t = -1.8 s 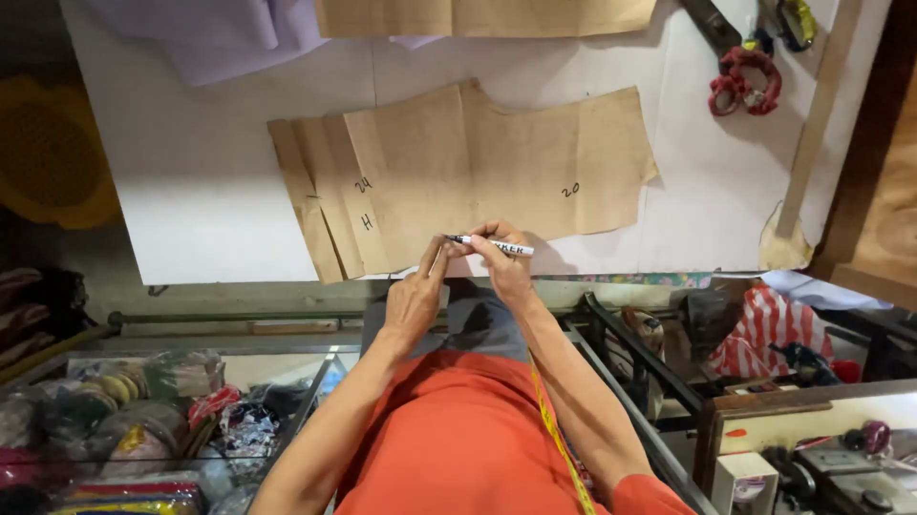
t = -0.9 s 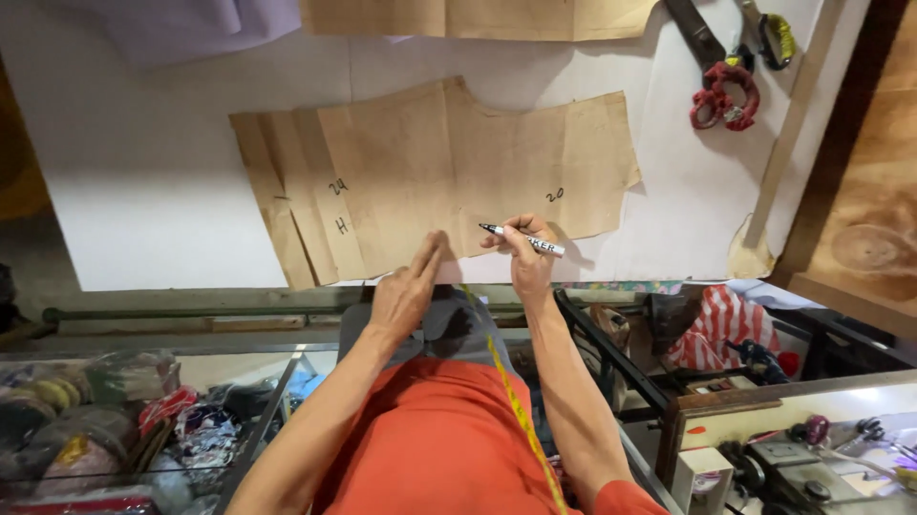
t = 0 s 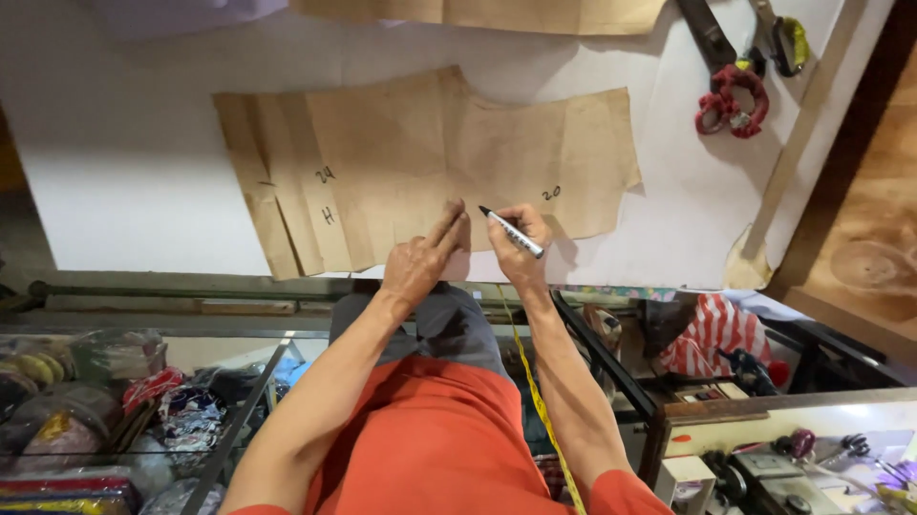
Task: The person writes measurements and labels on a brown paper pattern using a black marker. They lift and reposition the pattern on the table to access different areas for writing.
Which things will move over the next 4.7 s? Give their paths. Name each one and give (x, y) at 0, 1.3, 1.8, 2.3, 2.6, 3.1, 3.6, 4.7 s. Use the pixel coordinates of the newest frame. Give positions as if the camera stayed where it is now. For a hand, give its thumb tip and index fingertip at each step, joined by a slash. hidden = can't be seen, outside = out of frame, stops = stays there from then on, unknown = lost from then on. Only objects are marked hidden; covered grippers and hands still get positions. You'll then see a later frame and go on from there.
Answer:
white marker with black tip: (513, 232) (526, 226) (525, 223) (531, 225) (533, 231) (543, 222) (555, 243) (496, 297)
left hand: (455, 247)/(463, 217) (457, 244)/(465, 216) (457, 246)/(466, 218) (458, 247)/(466, 217) (457, 244)/(467, 216) (458, 245)/(467, 216) (459, 257)/(463, 216) (463, 271)/(464, 253)
right hand: (491, 220)/(497, 217) (506, 212)/(511, 212) (504, 210)/(511, 209) (510, 211)/(516, 211) (511, 218)/(518, 217) (520, 205)/(526, 205) (535, 227)/(543, 225) (475, 292)/(480, 287)

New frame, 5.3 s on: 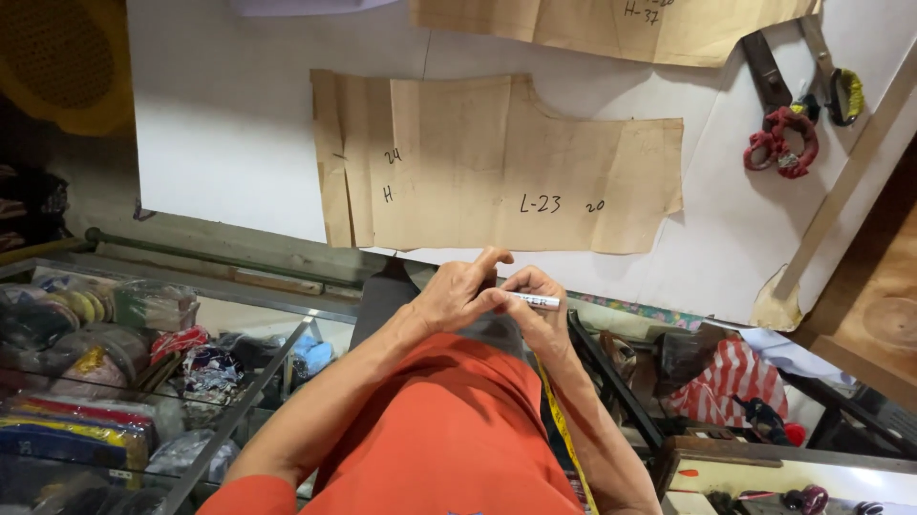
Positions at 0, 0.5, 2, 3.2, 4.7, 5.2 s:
white marker with black tip: (527, 299) (506, 313) (539, 297) (565, 251) (564, 242) (568, 238)
left hand: (508, 296)/(510, 263) (464, 249)/(498, 254) (407, 236)/(407, 225) (332, 193)/(325, 194) (331, 184)/(321, 185) (327, 187)/(317, 189)
right hand: (503, 293)/(506, 289) (485, 303)/(485, 304) (523, 282)/(518, 299) (560, 259)/(577, 225) (559, 247)/(577, 218) (562, 242)/(576, 216)

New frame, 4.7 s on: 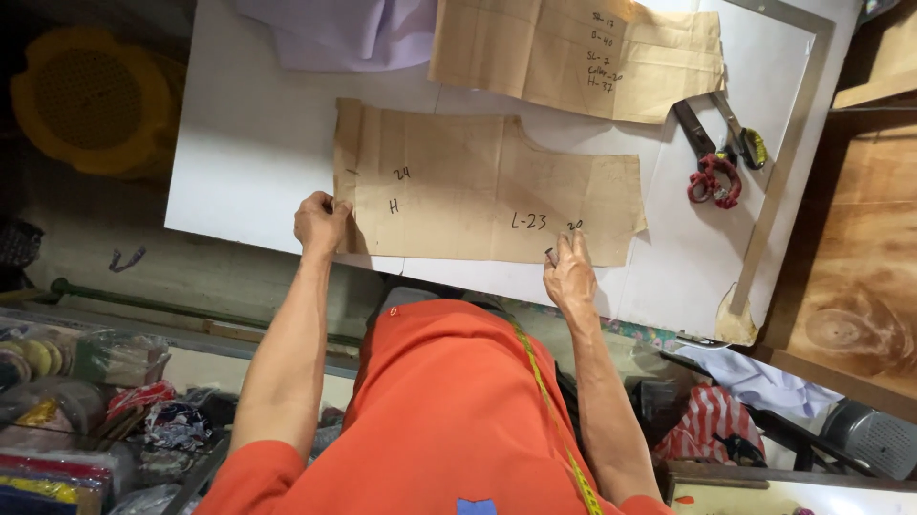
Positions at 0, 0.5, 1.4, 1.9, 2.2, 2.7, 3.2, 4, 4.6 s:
white marker with black tip: (552, 256) (554, 254) (556, 292) (593, 268) (603, 218) (609, 158) (652, 136) (654, 159) (537, 225)
black marker cap: hidden hidden hidden hidden hidden (591, 185) (623, 155) (627, 182) (500, 235)
wide brown paper pattern with size label and measurement list: (573, 46) (573, 46) (573, 46) (573, 46) (579, 9) outside outside (579, 41) (546, 70)
left hand: (346, 207)/(337, 208) (346, 206)/(335, 210) (315, 194)/(303, 179) (411, 106)/(405, 108) (442, 69)/(419, 72) (476, 40)/(461, 42) (476, 23)/(464, 18) (434, 72)/(433, 63) (493, 254)/(483, 221)
right hand: (548, 260)/(561, 236) (550, 256)/(560, 236) (541, 291)/(550, 309) (580, 260)/(577, 281) (580, 208)/(574, 217) (603, 121)/(583, 130) (653, 98)/(650, 118) (644, 128)/(642, 150) (547, 199)/(514, 219)

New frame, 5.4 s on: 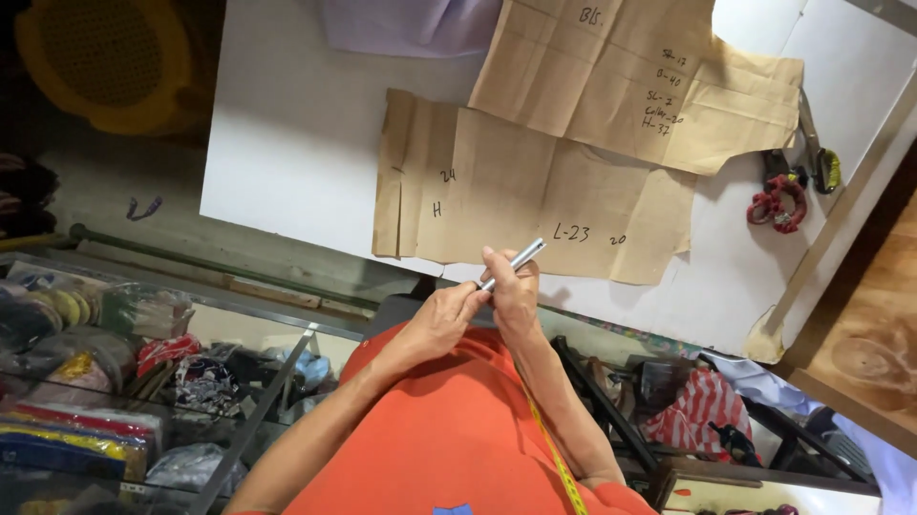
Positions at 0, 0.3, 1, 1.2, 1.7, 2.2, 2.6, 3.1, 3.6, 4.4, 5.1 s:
white marker with black tip: (512, 265) (504, 264) (536, 234) (518, 233) (497, 227) (483, 226) (481, 225) (473, 226) (477, 228) (485, 230) (534, 233)
left hand: (485, 294)/(471, 316) (475, 288)/(461, 322) (419, 235)/(425, 232) (427, 218)/(448, 192) (440, 232)/(447, 188) (437, 232)/(445, 191) (437, 230)/(444, 190) (438, 232)/(444, 189) (440, 232)/(446, 189) (441, 234)/(446, 190) (430, 207)/(426, 203)
right hand: (487, 249)/(483, 273) (474, 252)/(475, 275) (517, 218)/(515, 224) (504, 216)/(498, 219) (477, 215)/(484, 214) (466, 218)/(471, 213) (464, 218)/(469, 211) (456, 216)/(463, 210) (460, 221)/(467, 215) (470, 218)/(476, 215) (514, 219)/(520, 214)

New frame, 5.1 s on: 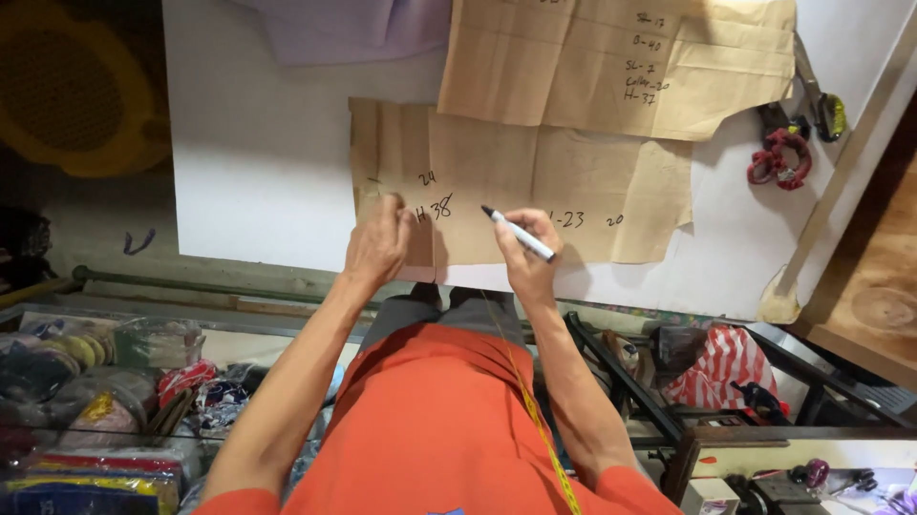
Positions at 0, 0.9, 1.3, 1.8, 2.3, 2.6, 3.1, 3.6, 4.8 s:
white marker with black tip: (520, 233) (492, 294) (470, 309) (460, 323) (460, 330) (480, 306) (493, 298) (509, 230) (477, 226)
black marker cap: hidden hidden (428, 307) (415, 325) (415, 333) hidden hidden hidden hidden
left hand: (412, 217)/(408, 212) (457, 279)/(460, 269) (415, 267)/(441, 268) (394, 263)/(442, 269) (402, 274)/(445, 276) (430, 284)/(451, 290) (455, 320)/(443, 328) (415, 250)/(419, 253) (429, 237)/(428, 198)
right hand: (498, 222)/(504, 216) (466, 290)/(467, 284) (448, 306)/(448, 301) (438, 316)/(440, 322) (438, 319)/(442, 332) (463, 294)/(460, 306) (467, 287)/(471, 303) (497, 214)/(495, 219) (461, 220)/(469, 219)

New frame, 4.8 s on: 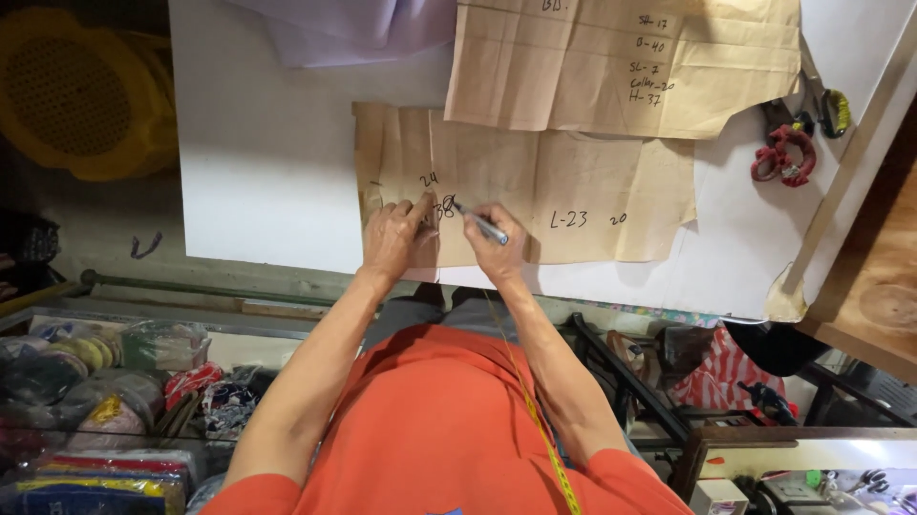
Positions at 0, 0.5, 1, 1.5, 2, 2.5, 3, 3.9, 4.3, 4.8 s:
white marker with black tip: (480, 223) (496, 235) (502, 258) (490, 269) (503, 304) (592, 278) (774, 204) (753, 132) (737, 150) (756, 147)
black marker cap: hidden hidden (430, 231) (437, 249) (460, 288) (546, 266) (744, 216) (721, 194) (712, 186) (728, 184)
wide brown paper pattern with size label and measurement list: (616, 63) (616, 63) (616, 63) (616, 63) (616, 63) (616, 63) (616, 63) (620, 29) (619, 31) (636, 18)
left hand: (433, 235)/(431, 196) (425, 227)/(423, 200) (422, 223)/(433, 216) (434, 231)/(440, 235) (457, 248)/(462, 265) (549, 238)/(548, 250) (467, 60)/(444, 55) (465, 33)/(459, 39) (480, 21)/(470, 21) (479, 15)/(481, 16)
right hand: (464, 217)/(472, 217) (474, 228)/(481, 224) (480, 251)/(488, 242) (468, 265)/(473, 257) (485, 287)/(483, 300) (581, 257)/(572, 278) (789, 170)/(761, 182) (730, 115)/(739, 126) (722, 118)/(729, 124) (740, 120)/(744, 125)

